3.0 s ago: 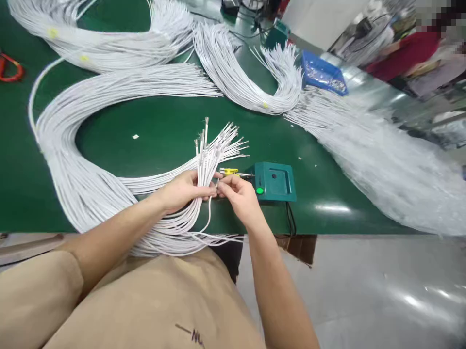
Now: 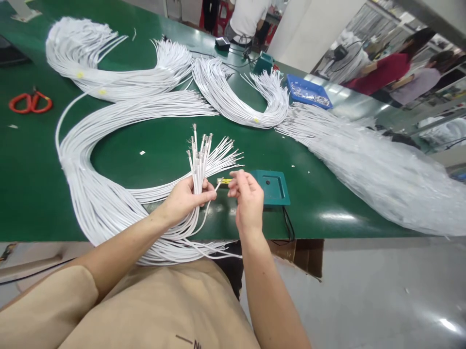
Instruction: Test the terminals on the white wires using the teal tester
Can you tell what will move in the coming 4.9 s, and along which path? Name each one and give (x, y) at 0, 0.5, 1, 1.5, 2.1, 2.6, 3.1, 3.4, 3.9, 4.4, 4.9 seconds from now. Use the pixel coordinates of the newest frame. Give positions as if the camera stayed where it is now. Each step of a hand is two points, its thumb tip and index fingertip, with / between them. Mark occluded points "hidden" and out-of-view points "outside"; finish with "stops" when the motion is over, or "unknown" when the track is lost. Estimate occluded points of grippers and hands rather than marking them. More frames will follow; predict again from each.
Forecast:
left hand: (219, 194)/(207, 190) (219, 189)/(209, 188) (219, 192)/(208, 193) (217, 190)/(207, 189) (219, 192)/(221, 179) (220, 190)/(224, 180) (221, 183)/(218, 174) (219, 184)/(217, 175) (220, 184)/(217, 176) (217, 183)/(216, 179) (210, 181)/(208, 178)
right hand: (238, 171)/(232, 174) (221, 182)/(223, 191) (220, 173)/(218, 185) (222, 180)/(215, 181) (221, 190)/(221, 191) (222, 188)/(217, 195) (235, 182)/(232, 182) (238, 180)/(234, 184) (233, 183)/(228, 182) (208, 226)/(204, 228) (213, 187)/(215, 198)

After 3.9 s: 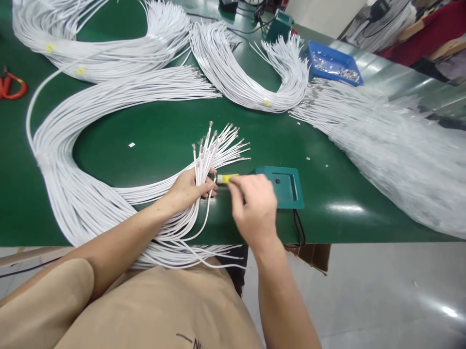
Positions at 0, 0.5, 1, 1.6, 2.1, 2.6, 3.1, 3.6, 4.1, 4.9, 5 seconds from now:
bunch of white wires: (202, 173) (195, 174) (179, 176) (187, 179) (186, 179) (188, 182) (188, 180) (198, 179) (202, 173) (195, 173) (195, 174)
left hand: (219, 184)/(216, 174) (214, 185)/(215, 178) (203, 185)/(203, 180) (211, 198)/(200, 188) (210, 194)/(200, 191) (213, 198)/(200, 194) (211, 195)/(211, 176) (215, 194)/(220, 176) (218, 185)/(216, 171) (215, 185)/(213, 170) (215, 187)/(213, 175)
right hand: (233, 186)/(228, 184) (205, 232)/(201, 234) (208, 191)/(211, 204) (214, 175)/(213, 180) (211, 182)/(209, 184) (213, 173)/(211, 186) (214, 182)/(211, 182) (226, 185)/(225, 183) (240, 178)/(236, 183) (200, 213)/(198, 219) (199, 217)/(197, 223)

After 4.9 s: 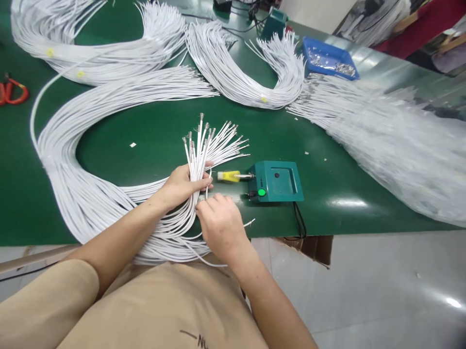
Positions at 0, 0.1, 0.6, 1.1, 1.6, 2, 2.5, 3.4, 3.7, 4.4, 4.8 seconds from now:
bunch of white wires: (197, 170) (196, 170) (200, 180) (185, 173) (187, 175) (189, 178) (188, 175) (200, 168) (204, 168) (197, 169) (197, 178)
left hand: (216, 180)/(213, 166) (217, 182)/(214, 171) (216, 195)/(213, 184) (207, 184)/(200, 178) (208, 190)/(200, 186) (212, 190)/(206, 189) (210, 187)/(206, 178) (217, 181)/(215, 168) (218, 183)/(217, 170) (216, 182)/(213, 166) (215, 192)/(212, 180)
right hand: (203, 208)/(201, 213) (202, 212)/(200, 217) (218, 181)/(217, 186) (212, 181)/(212, 182) (208, 179)/(207, 185) (206, 166)/(209, 181) (210, 176)/(207, 178) (239, 177)/(235, 177) (240, 174)/(236, 177) (201, 216)/(199, 220) (224, 187)/(223, 187)

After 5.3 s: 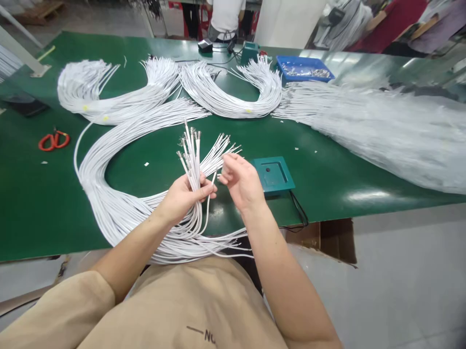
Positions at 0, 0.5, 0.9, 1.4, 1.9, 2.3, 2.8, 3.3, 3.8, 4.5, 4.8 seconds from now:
bunch of white wires: (194, 178) (194, 175) (193, 175) (191, 175) (192, 175) (191, 174) (191, 175) (194, 172) (203, 173) (205, 175) (199, 175)
left hand: (216, 186)/(204, 184) (217, 187)/(205, 184) (216, 184)/(204, 183) (216, 184)/(203, 184) (213, 184)/(206, 176) (211, 185)/(203, 177) (209, 183)/(215, 172) (210, 181)/(216, 172) (218, 180)/(216, 172) (221, 183)/(218, 175) (216, 184)/(213, 173)
right hand: (223, 158)/(225, 161) (212, 170)/(215, 175) (218, 169)/(219, 179) (215, 167)/(211, 174) (215, 174)/(214, 178) (209, 175)/(212, 176) (215, 177)/(215, 186) (216, 177)/(215, 186) (238, 176)/(234, 178) (234, 171)/(231, 168) (222, 185)/(219, 185)

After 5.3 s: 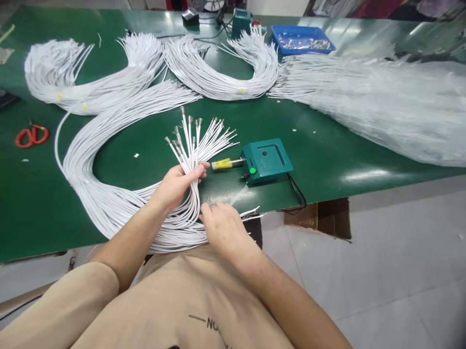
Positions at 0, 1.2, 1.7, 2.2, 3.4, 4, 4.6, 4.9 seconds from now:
left hand: (207, 167)/(209, 165) (214, 174)/(198, 168) (214, 173)/(200, 170) (213, 171)/(201, 170) (208, 170)/(197, 166) (204, 168)/(207, 156) (207, 166)/(209, 158) (213, 166)/(212, 157)
right hand: (206, 215)/(205, 219) (206, 163)/(210, 166) (209, 161)/(210, 164) (210, 151)/(209, 162) (206, 160)/(206, 167) (212, 160)/(207, 161) (214, 163)/(212, 163) (230, 161)/(229, 163)

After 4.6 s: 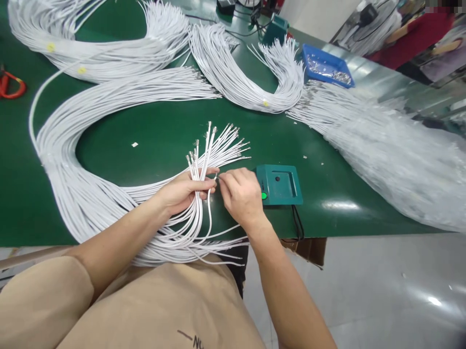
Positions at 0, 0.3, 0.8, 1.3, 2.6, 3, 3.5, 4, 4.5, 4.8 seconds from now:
bunch of white wires: (199, 173) (204, 171) (206, 171) (201, 171) (206, 276) (215, 308) (195, 294) (189, 222) (199, 189) (195, 181)
left hand: (218, 183)/(219, 171) (223, 183)/(221, 170) (223, 184)/(221, 172) (221, 185)/(216, 170) (218, 258)/(199, 253) (243, 295)/(209, 292) (237, 308)/(229, 252) (223, 236)/(209, 214) (221, 197)/(207, 192) (220, 191)/(205, 187)
right hand: (224, 180)/(221, 178) (240, 179)/(238, 181) (244, 178)/(239, 181) (217, 212)/(211, 209) (271, 285)/(260, 269) (265, 292)/(251, 279) (251, 260)/(236, 261) (228, 211)/(229, 224) (227, 169)/(220, 185) (227, 172)/(217, 177)

